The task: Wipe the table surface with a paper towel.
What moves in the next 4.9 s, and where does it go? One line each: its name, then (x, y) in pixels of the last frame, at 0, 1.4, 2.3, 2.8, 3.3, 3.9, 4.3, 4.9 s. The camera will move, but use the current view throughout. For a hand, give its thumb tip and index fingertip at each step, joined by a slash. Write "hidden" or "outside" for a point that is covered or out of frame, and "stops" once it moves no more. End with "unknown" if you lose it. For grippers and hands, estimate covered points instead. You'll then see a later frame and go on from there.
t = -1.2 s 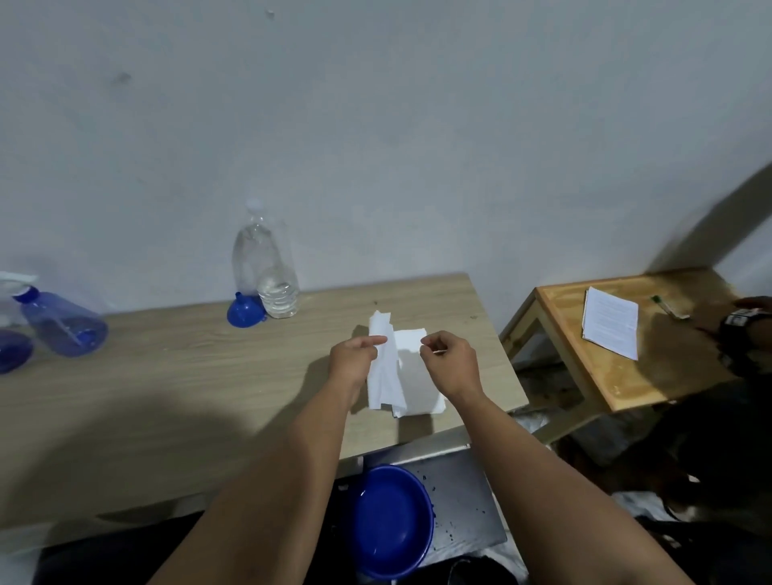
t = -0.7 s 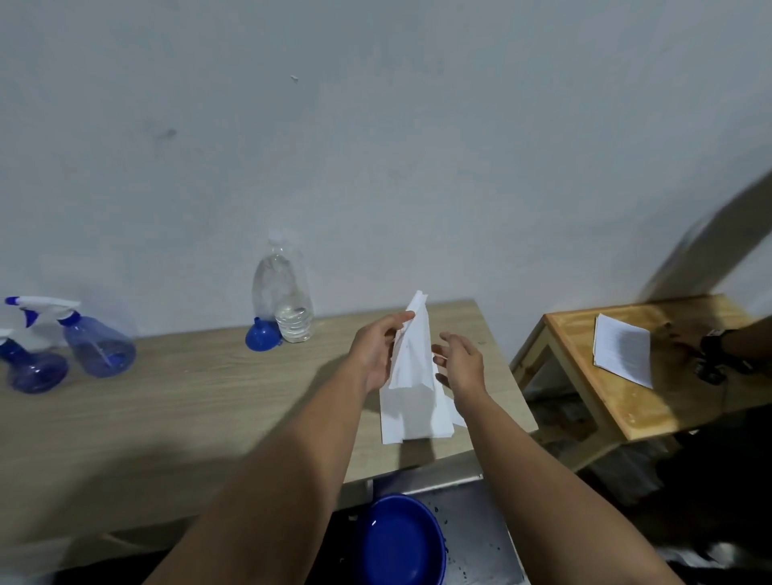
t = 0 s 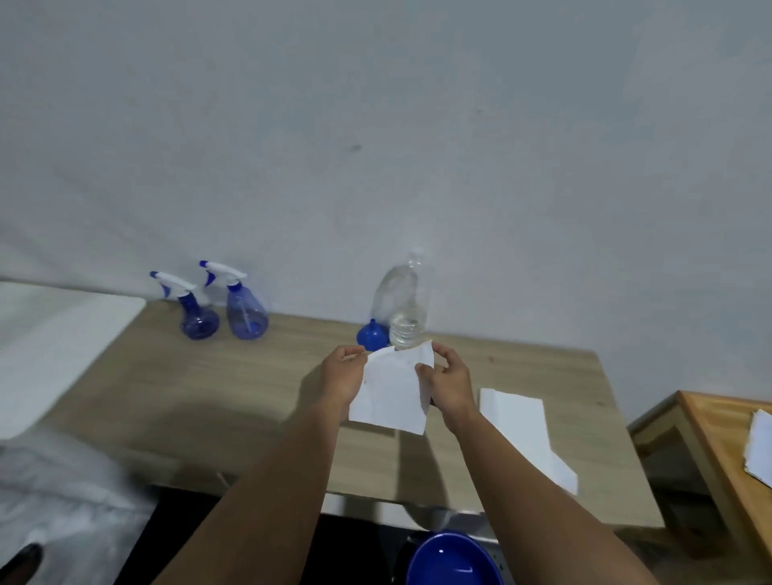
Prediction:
white paper towel sheet: (392, 387) (151, 371) (150, 377) (165, 377) (206, 376) (263, 378) (317, 378) (364, 394)
left hand: (365, 359)/(367, 351) (122, 355)/(128, 348) (137, 368)/(148, 351) (156, 369)/(162, 350) (194, 371)/(200, 352) (255, 372)/(261, 350) (306, 375)/(312, 354) (354, 390)/(359, 368)
right hand: (419, 370)/(426, 350) (186, 364)/(196, 345) (147, 370)/(187, 350) (166, 374)/(202, 351) (209, 372)/(240, 351) (273, 375)/(297, 354) (327, 376)/(348, 355) (382, 394)/(402, 375)

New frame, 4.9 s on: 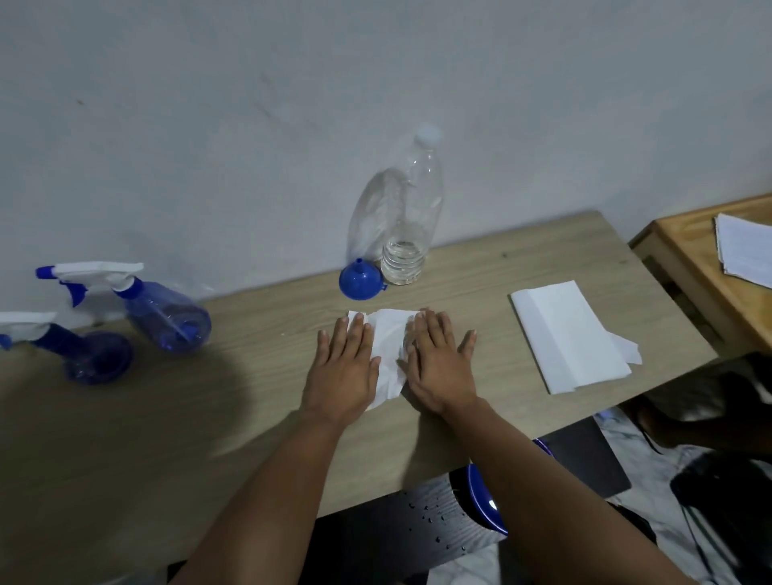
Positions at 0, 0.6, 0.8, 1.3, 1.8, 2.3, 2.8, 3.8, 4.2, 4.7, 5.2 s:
white paper towel sheet: (386, 356) (380, 374) (369, 389) (246, 420) (72, 470) (12, 496) (20, 547) (219, 505) (354, 466) (440, 399) (435, 364)
left hand: (373, 358)/(363, 327) (368, 382)/(358, 350) (359, 399)/(350, 362) (231, 433)/(227, 394) (36, 493)/(38, 459) outside outside (194, 528)/(185, 480) (340, 487)/(322, 446) (427, 412)/(409, 378) (423, 370)/(409, 338)
right hand: (410, 348)/(419, 314) (390, 376)/(403, 340) (374, 392)/(393, 355) (239, 429)/(274, 376) (68, 468)/(116, 409) (19, 492)/(41, 439) (31, 545)/(60, 482) (235, 508)/(258, 455) (368, 469)/(379, 422) (454, 391)/(464, 352) (450, 358)/(455, 326)

